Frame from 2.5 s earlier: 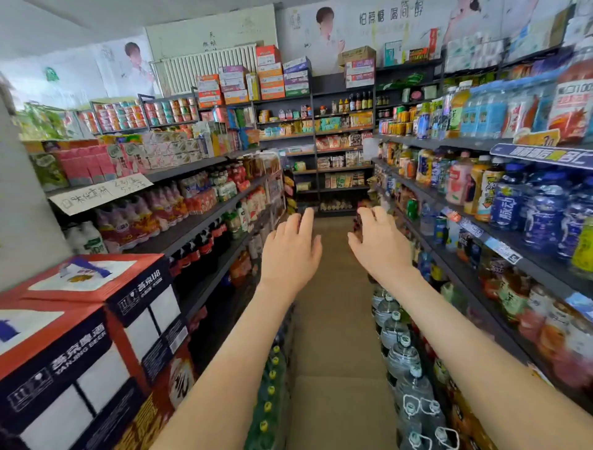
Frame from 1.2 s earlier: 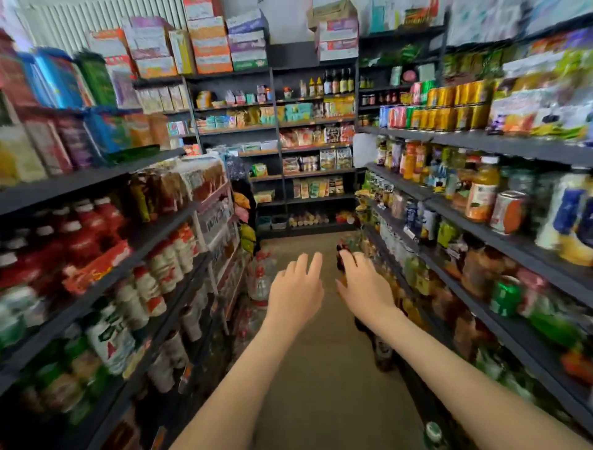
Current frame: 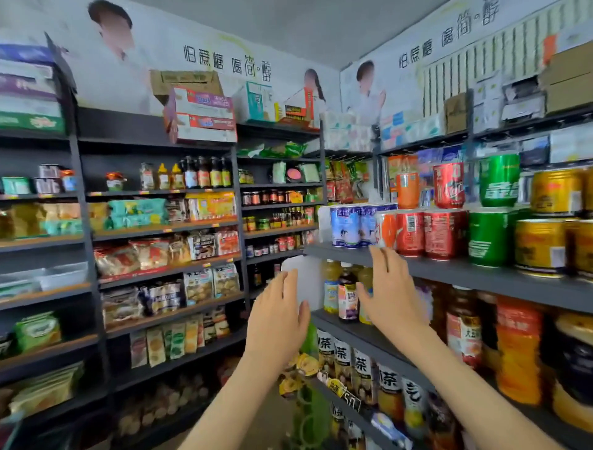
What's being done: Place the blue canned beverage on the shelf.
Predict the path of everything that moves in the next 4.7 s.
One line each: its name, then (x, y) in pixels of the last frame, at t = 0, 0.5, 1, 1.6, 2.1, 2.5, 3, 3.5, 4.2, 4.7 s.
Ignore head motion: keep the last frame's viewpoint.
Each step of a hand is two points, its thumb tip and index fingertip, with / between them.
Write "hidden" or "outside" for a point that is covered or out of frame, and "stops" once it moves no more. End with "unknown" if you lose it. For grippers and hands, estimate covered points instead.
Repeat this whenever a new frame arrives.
left hand: (305, 307)/(294, 277) (314, 265)/(312, 243) (366, 257)/(365, 236) (443, 276)/(450, 246) outside unknown
right hand: (359, 280)/(373, 243) (357, 264)/(370, 238) (408, 256)/(421, 226) (481, 268)/(502, 233) outside unknown

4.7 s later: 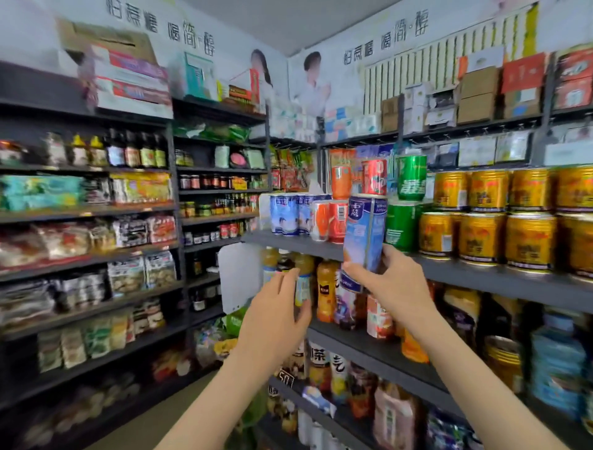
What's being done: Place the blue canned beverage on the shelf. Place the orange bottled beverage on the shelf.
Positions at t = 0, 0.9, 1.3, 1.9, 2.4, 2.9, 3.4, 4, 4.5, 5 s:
blue almond drink can: (364, 238) (301, 216) stops
left hand: (312, 294)/(301, 258) (274, 223)/(266, 201) (281, 220)/(270, 202) (337, 244)/(335, 212) outside unknown
right hand: (346, 262)/(357, 246) (289, 226)/(305, 223) (298, 225)/(314, 209) (339, 241)/(349, 221) outside unknown

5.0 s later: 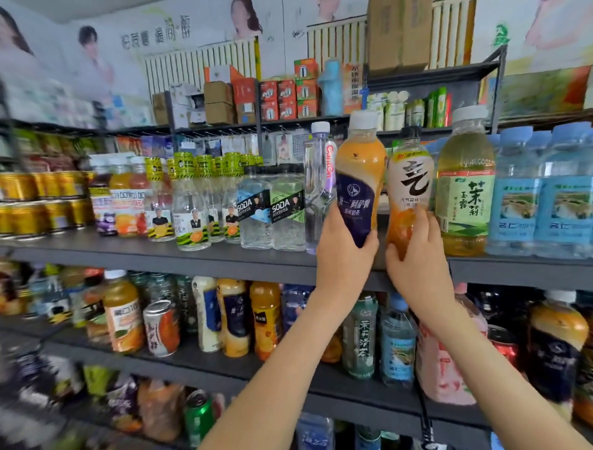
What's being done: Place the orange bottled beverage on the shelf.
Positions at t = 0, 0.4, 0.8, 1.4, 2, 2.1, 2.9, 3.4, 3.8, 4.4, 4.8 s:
milk tea bottle with navy and orange label: (359, 187) (232, 265) (189, 339) (287, 352) (293, 345) (295, 345) (294, 343) (150, 350) outside outside outside
orange juice bottle with yellow cap and black logo: (266, 318) (266, 318) (266, 318) (260, 314) (270, 306) (273, 309) (265, 313) (263, 320) stops
orange and white sparkling water bottle with black cap: (409, 193) (383, 205) (383, 205) (383, 205) (383, 205) (383, 205) (383, 205) hidden hidden hidden hidden
left hand: (374, 228)/(349, 202) (248, 324)/(230, 279) (180, 388)/(181, 333) (248, 352)/(244, 325) (274, 328)/(254, 310) (275, 333)/(258, 314) (270, 341)/(251, 314) (131, 357)/(133, 329) outside/(7, 329) outside outside
right hand: (390, 245)/(418, 206) (199, 317)/(229, 269) (164, 368)/(179, 349) (272, 359)/(298, 348) (279, 357)/(303, 338) (281, 357)/(304, 338) (283, 351)/(303, 335) (141, 363)/(166, 342) outside/(14, 330) outside outside

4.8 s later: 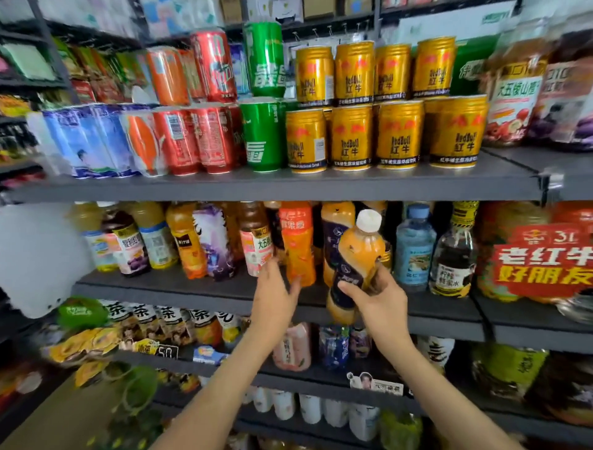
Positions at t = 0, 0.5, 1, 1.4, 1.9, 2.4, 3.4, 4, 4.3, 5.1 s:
milk tea bottle with navy and orange label: (355, 267) (344, 262) (302, 251) (304, 242) stops
orange drink bottle with red-orange label: (297, 243) (296, 244) (219, 272) (197, 297) (261, 310) (292, 288) outside outside outside outside
left hand: (299, 274)/(283, 257) (306, 259)/(287, 248) (238, 294)/(221, 279) (217, 316)/(202, 303) (264, 342)/(257, 313) (284, 310)/(282, 281) (484, 383)/(492, 356) outside (581, 304)/(552, 264) (519, 281)/(476, 258)
right hand: (340, 283)/(353, 263) (327, 276)/(347, 250) (289, 257)/(320, 235) (292, 255)/(319, 232) (243, 337)/(257, 295) (277, 307)/(295, 279) (544, 403)/outside outside outside outside

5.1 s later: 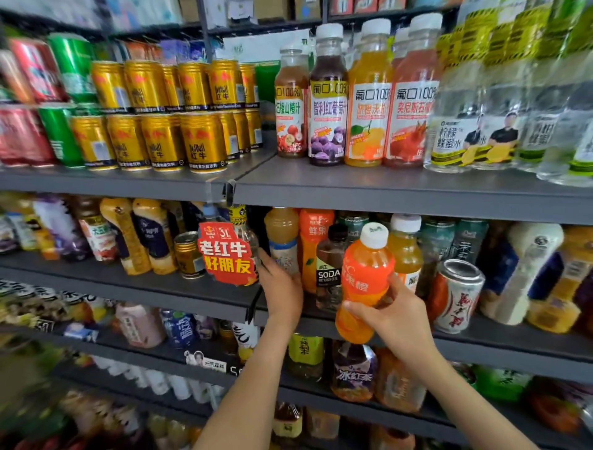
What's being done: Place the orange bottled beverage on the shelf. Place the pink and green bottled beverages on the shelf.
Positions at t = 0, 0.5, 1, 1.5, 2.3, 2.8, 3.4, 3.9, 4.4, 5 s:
orange drink bottle with red-orange label: (365, 283) (362, 285) (281, 269) (282, 250) stops
yellow drink bottle with light blue label: (284, 246) (284, 293) (205, 291) (153, 248) (142, 294) outside outside outside (9, 228) outside
left hand: (296, 274)/(260, 251) (308, 316)/(281, 294) (242, 326)/(208, 296) (201, 288)/(169, 268) (173, 342)/(147, 314) outside outside outside (3, 235)/outside outside
right hand: (341, 305)/(363, 272) (338, 304)/(363, 279) (262, 290)/(291, 264) (276, 291)/(289, 235) (229, 378)/(235, 380) outside outside outside outside/(18, 223) outside/(1, 217)

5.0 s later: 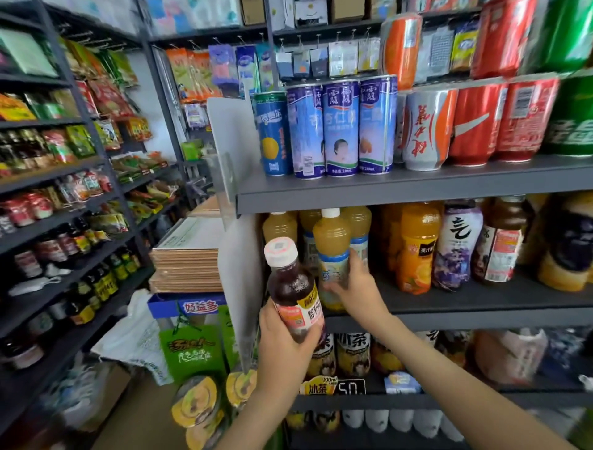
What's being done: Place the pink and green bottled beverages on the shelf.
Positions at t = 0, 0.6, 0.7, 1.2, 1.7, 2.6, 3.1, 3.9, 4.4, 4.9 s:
yellow drink bottle with light blue label: (333, 258) (316, 251) (316, 251) hidden hidden hidden hidden hidden hidden hidden
purple grape juice bottle: (295, 292) (344, 283) (391, 276) outside outside outside outside stops
left hand: (319, 321)/(283, 293) (368, 328)/(336, 297) (411, 330)/(384, 292) outside outside outside outside outside outside outside
right hand: (324, 283)/(342, 248) (359, 300)/(355, 275) (389, 324)/(390, 280) outside outside outside outside outside outside outside

